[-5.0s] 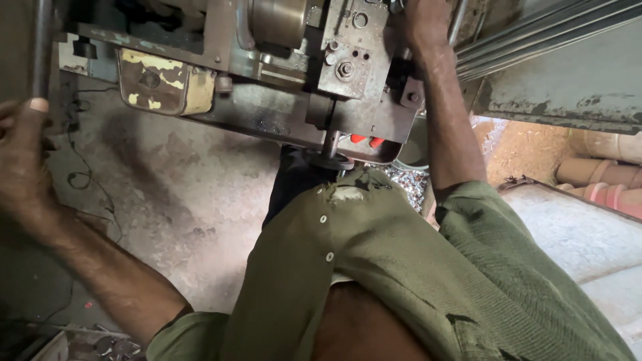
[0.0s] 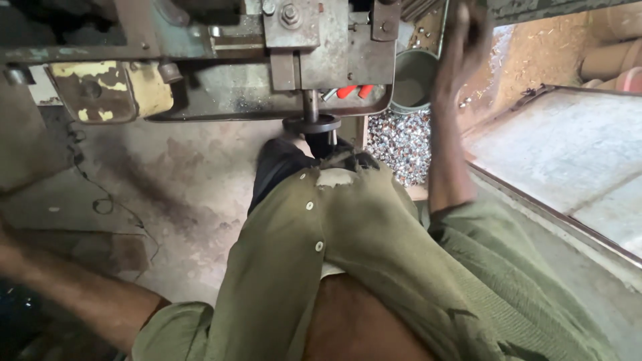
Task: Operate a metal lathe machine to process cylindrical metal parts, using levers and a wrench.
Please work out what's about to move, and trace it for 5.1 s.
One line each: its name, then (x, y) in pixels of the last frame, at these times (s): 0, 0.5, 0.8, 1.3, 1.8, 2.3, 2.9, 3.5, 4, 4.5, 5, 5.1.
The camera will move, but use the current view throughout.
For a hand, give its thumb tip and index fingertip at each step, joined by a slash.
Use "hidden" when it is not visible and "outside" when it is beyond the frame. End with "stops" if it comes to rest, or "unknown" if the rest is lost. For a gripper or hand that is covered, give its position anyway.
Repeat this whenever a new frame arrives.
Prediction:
long steel lever with ball end: hidden hidden hidden outside outside (15, 98) outside stops
double open-ended steel wrench: hidden hidden hidden hidden hidden (397, 117) (471, 146) (290, 110) (292, 105) (298, 107) stops
right hand: (465, 13)/(462, 19) (349, 114)/(357, 107) (376, 115)/(384, 96) (373, 107)/(382, 102) (374, 107)/(381, 104) (403, 116)/(398, 110) (427, 158)/(435, 147) (282, 140)/(281, 139) (276, 128)/(267, 121) (284, 128)/(273, 129) (308, 101)/(285, 124) (306, 99)/(288, 123)

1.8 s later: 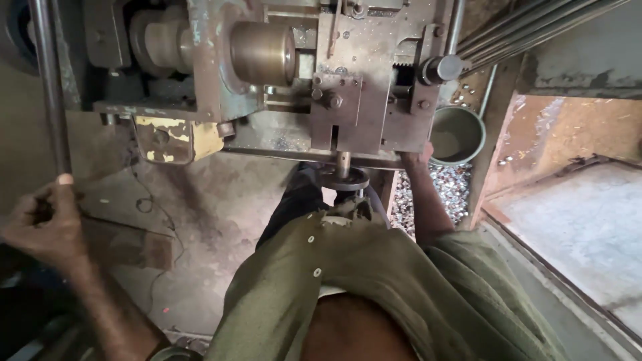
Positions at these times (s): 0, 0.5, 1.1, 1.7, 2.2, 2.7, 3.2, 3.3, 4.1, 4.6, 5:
long steel lever with ball end: (51, 90) (64, 105) (52, 123) stops
double open-ended steel wrench: hidden (419, 152) (487, 196) (303, 139) (304, 134) (310, 137) (312, 133) (311, 135) (308, 139) (315, 121) (387, 104)
left hand: (66, 192)/(63, 195) (70, 165)/(52, 164) (311, 170)/(316, 151) (306, 114)/(315, 95) (314, 90)/(313, 82) (314, 90)/(314, 80) (303, 138)/(314, 151) (301, 139)/(313, 148) (300, 123)/(327, 149) (282, 124)/(312, 137) (307, 108)/(296, 92)
right hand: (399, 137)/(406, 135) (426, 151)/(421, 144) (437, 202)/(446, 192) (294, 165)/(294, 162) (288, 153)/(283, 145) (296, 155)/(286, 153) (322, 132)/(298, 151) (321, 130)/(301, 150) (305, 138)/(307, 154) (320, 126)/(321, 150) (369, 114)/(375, 111)

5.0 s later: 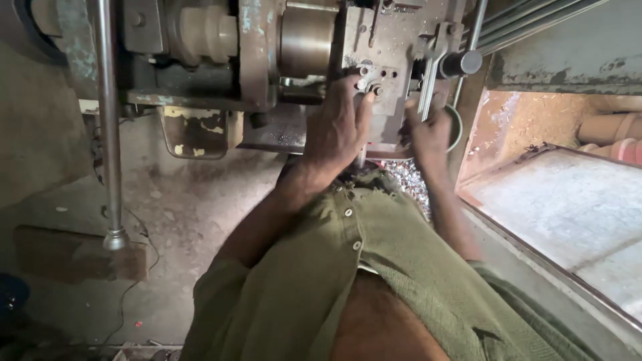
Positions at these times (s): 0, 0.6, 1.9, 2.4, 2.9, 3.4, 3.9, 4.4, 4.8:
double open-ended steel wrench: (426, 92) (384, 101) (383, 107) stops
L-shaped hex key: hidden hidden hidden hidden hidden hidden (416, 150) (441, 157) (401, 153)
red-handled pliers: hidden hidden hidden (400, 127) (382, 138) (382, 138) (382, 138) (382, 138) hidden
left hand: (367, 94)/(356, 79) (370, 72)/(357, 89) (354, 179)/(335, 180) (346, 184)/(329, 185) (352, 182)/(334, 183) (338, 180)/(325, 179) (351, 168)/(338, 167) (426, 159)/(434, 136) (384, 154)/(395, 144)
right hand: (409, 103)/(411, 100) (384, 128)/(396, 101) (392, 147)/(396, 136) (390, 145)/(395, 138) (365, 132)/(364, 130) (367, 126)/(368, 112) (425, 170)/(423, 172) (453, 165)/(458, 159) (422, 164)/(420, 153)

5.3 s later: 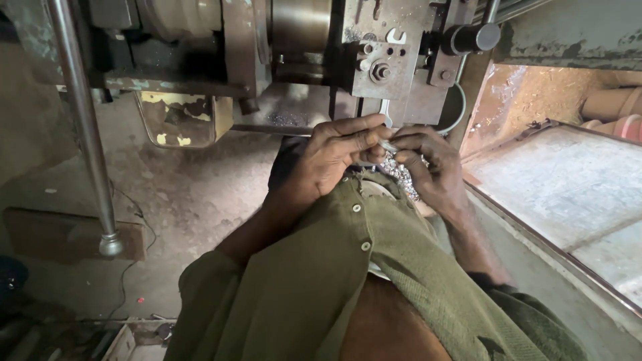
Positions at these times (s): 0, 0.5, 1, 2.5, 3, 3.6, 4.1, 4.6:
L-shaped hex key: (389, 147) (467, 153) (400, 62) (414, 51) (407, 34) (400, 63) (372, 8) (321, 87)
left hand: (369, 137)/(381, 120) (349, 151)/(350, 127) (346, 123)/(346, 103) (372, 66)/(368, 43) (376, 66)/(373, 44) (358, 114)/(351, 89) (333, 102)/(331, 79) (333, 112)/(327, 92)
right hand: (401, 155)/(396, 148) (480, 148)/(512, 150) (434, 73)/(424, 68) (528, 17)/(480, 20) outside (422, 56)/(403, 51) (371, 35)/(371, 31) (340, 95)/(337, 87)

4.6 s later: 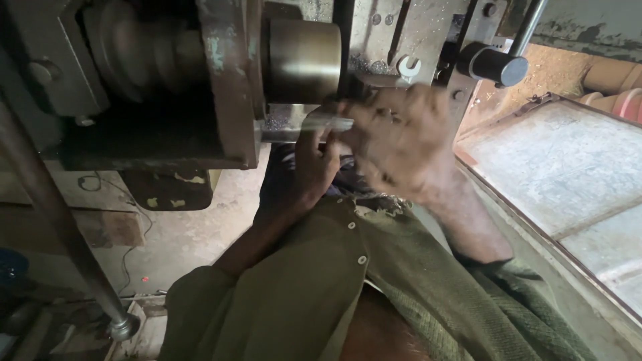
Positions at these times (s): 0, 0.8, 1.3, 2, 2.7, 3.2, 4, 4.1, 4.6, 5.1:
L-shaped hex key: (331, 123) (410, 159) (518, 120) (420, 106) hidden hidden hidden hidden hidden hidden
left hand: (337, 130)/(332, 107) (354, 135)/(358, 87) (364, 149)/(369, 89) (367, 147)/(374, 96) (370, 142)/(379, 100) (366, 143)/(365, 107) (360, 136)/(366, 108) stops
right hand: (353, 136)/(348, 124) (401, 181)/(422, 160) (516, 150)/(525, 141) (407, 143)/(424, 119) (414, 106)/(407, 91) (390, 112)/(386, 96) (386, 99)/(382, 88) (389, 102)/(384, 92) (388, 105)/(383, 97) (395, 99)/(389, 86)

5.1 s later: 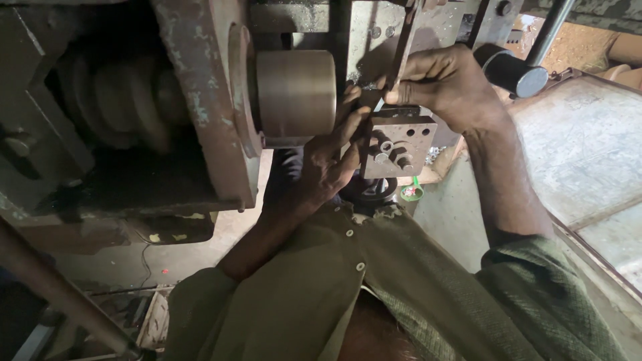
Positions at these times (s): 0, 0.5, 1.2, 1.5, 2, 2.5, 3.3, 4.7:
small steel cutting tool bit: (380, 102) (390, 88) (482, 153) (574, 244) outside outside outside outside
left hand: (354, 140)/(360, 107) (351, 140)/(360, 107) (364, 136)/(362, 105) (356, 130)/(355, 97) (348, 116)/(347, 80) (351, 110)/(350, 80) (348, 105)/(341, 72) (356, 109)/(351, 75)
right hand: (389, 97)/(382, 84) (398, 79)/(409, 29) (516, 138)/(512, 125) (616, 248)/(596, 221) outside outside unknown

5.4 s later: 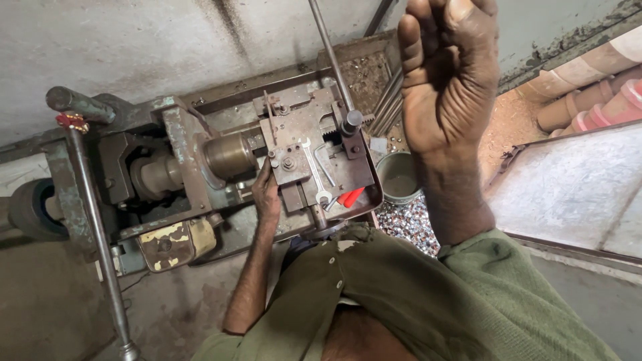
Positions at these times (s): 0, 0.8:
right hand: (465, 13)/(457, 0) (465, 13)/(478, 10)

